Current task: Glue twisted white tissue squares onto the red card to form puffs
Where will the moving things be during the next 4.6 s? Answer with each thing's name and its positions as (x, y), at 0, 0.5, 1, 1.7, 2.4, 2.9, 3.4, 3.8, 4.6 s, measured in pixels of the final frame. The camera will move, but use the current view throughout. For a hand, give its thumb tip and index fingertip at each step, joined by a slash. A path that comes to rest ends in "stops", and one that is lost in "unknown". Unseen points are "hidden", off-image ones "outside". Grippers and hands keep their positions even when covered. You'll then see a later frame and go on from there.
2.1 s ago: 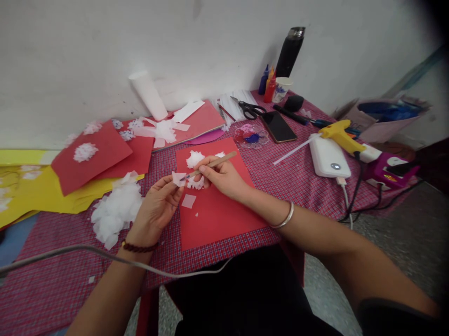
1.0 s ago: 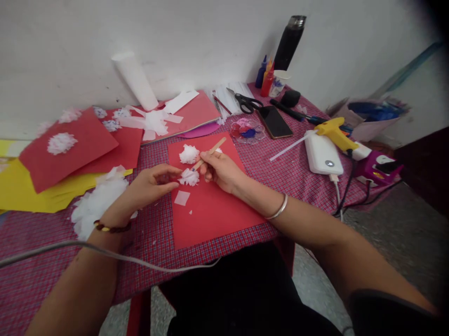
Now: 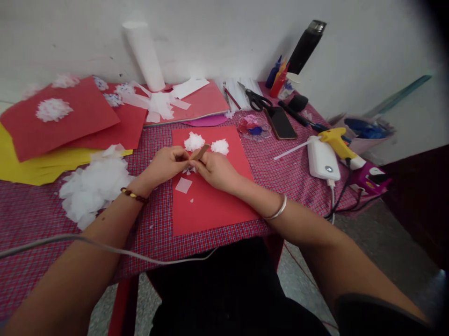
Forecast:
wooden stick tool: (199, 156) (217, 144) (203, 154) (220, 146) stops
white tissue square: hidden hidden hidden hidden hidden hidden hidden (93, 190) (175, 159)
left hand: (193, 163)/(187, 167) (188, 162)/(188, 167) (193, 160)/(188, 167) (193, 160)/(188, 166) (105, 200)/(116, 193) (85, 183)/(83, 190) (110, 197)/(111, 198) (90, 194)/(82, 193) (178, 159)/(176, 164)
right hand: (190, 162)/(192, 168) (206, 142)/(207, 153) (193, 160)/(192, 165) (207, 147)/(204, 157) (206, 147)/(206, 157) (204, 147)/(206, 159) (204, 149)/(205, 159) (203, 148)/(206, 160) (206, 149)/(197, 154)

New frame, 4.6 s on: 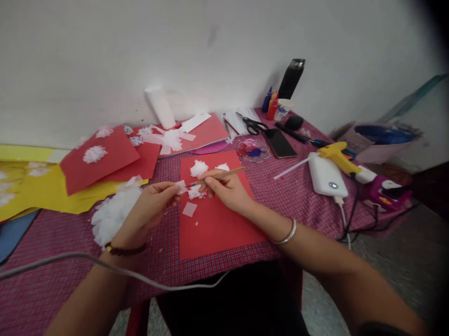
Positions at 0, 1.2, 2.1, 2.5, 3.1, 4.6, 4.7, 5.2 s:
white tissue square: (189, 209) (189, 209) (189, 209) (189, 209) (189, 209) (190, 195) (191, 195) (192, 192)
white tissue square: (180, 187) (197, 180) (201, 188) (201, 189) (200, 190) hidden hidden hidden
left hand: (183, 187)/(182, 191) (190, 189)/(194, 187) (199, 190)/(196, 195) (201, 188)/(199, 192) (195, 184)/(192, 193) (185, 195)/(186, 193) (186, 194)/(187, 192) (192, 193)/(187, 186)
right hand: (204, 178)/(197, 183) (208, 166)/(206, 179) (212, 174)/(211, 177) (207, 185)/(204, 188) (206, 184)/(204, 188) (205, 182)/(202, 184) stops

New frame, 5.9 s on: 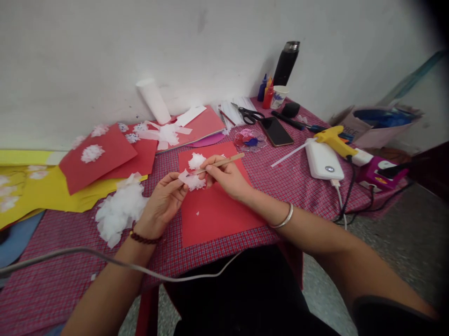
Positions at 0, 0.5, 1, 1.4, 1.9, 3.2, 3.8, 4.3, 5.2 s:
wooden stick tool: (216, 165) (218, 165) (215, 163) (219, 160) (217, 163) (210, 168) (224, 157) stops
white tissue square: (185, 177) (195, 177) (196, 175) (203, 181) (202, 180) (198, 181) hidden hidden hidden
left hand: (185, 180)/(180, 176) (192, 182)/(190, 181) (188, 178)/(185, 181) (202, 186)/(203, 182) (200, 181)/(200, 184) (196, 174)/(196, 184) (99, 164)/(106, 163) (122, 232)/(125, 228) (169, 179)/(162, 180)
right hand: (204, 165)/(203, 169) (203, 163)/(199, 174) (202, 162)/(200, 166) (208, 161)/(209, 169) (206, 166)/(207, 173) (201, 174)/(201, 179) (217, 156)/(214, 162) (216, 159)/(214, 164) (210, 158)/(209, 162)

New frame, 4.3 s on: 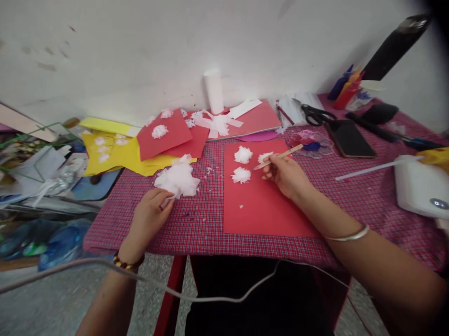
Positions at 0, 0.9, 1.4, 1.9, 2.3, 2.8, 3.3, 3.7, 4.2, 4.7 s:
wooden stick tool: (279, 157) (281, 155) (277, 160) (274, 161) (276, 159) (278, 160) (280, 154) (275, 159) (265, 166) (279, 158)
white tissue square: hidden (220, 162) (240, 167) (239, 168) (239, 168) (250, 166) (257, 168) (251, 173) (247, 172) hidden
white tissue square: hidden hidden (230, 180) (228, 180) (228, 181) (229, 201) stops
left hand: (173, 200)/(175, 197) (222, 164)/(215, 164) (245, 170)/(239, 168) (243, 169)/(239, 168) (238, 166)/(239, 165) (245, 168)/(241, 168) (247, 182)/(249, 175) (243, 172)/(239, 175) (245, 172)/(240, 176) (235, 167)/(234, 167)
right hand: (269, 155)/(266, 160) (267, 153)/(264, 157) (262, 160)/(259, 163) (259, 160)/(257, 164) (264, 156)/(258, 159) (263, 156)/(256, 163) (270, 154)/(269, 157) (261, 163)/(262, 166) (255, 168)/(254, 171) (267, 157)/(266, 161)

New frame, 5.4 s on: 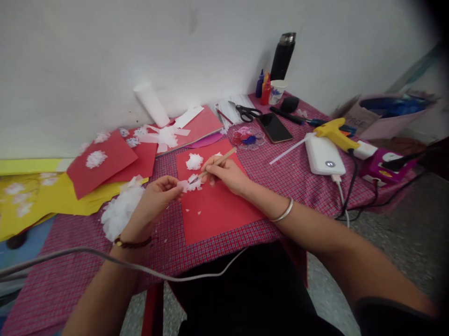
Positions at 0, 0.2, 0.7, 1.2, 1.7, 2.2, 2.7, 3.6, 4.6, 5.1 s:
wooden stick tool: (217, 163) (214, 166) (214, 164) (216, 163) (217, 159) (218, 165) (213, 169) (220, 158) (239, 157) (268, 197)
white tissue square: (183, 186) (189, 181) (185, 183) (196, 180) (198, 175) (200, 179) (198, 179) hidden hidden hidden
left hand: (186, 188)/(180, 189) (190, 185)/(187, 184) (180, 181)/(181, 183) (190, 185)/(189, 185) (192, 177)/(193, 177) (195, 181)/(194, 183) (197, 181)/(195, 184) (190, 190)/(187, 195) unknown
right hand: (204, 167)/(204, 171) (202, 171)/(202, 173) (200, 168)/(200, 170) (202, 163)/(198, 168) (207, 162)/(208, 166) (208, 171)/(208, 174) (205, 175)/(205, 177) (211, 159)/(212, 165) (234, 154)/(234, 158) (258, 194)/(256, 199)

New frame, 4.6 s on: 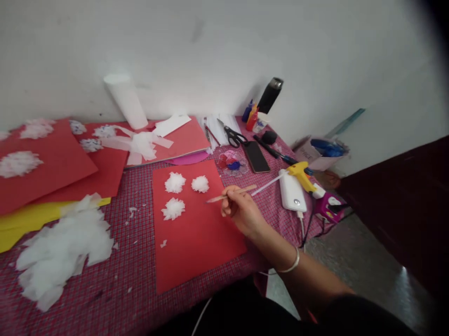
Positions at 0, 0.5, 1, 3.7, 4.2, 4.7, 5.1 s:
wooden stick tool: (232, 194) (256, 240) (253, 243) (241, 162) (209, 160) (212, 170) (215, 178)
right hand: (229, 191)/(226, 193) (248, 238)/(244, 239) (244, 247)/(238, 241) (238, 174)/(229, 173) (204, 161)/(196, 162) unknown

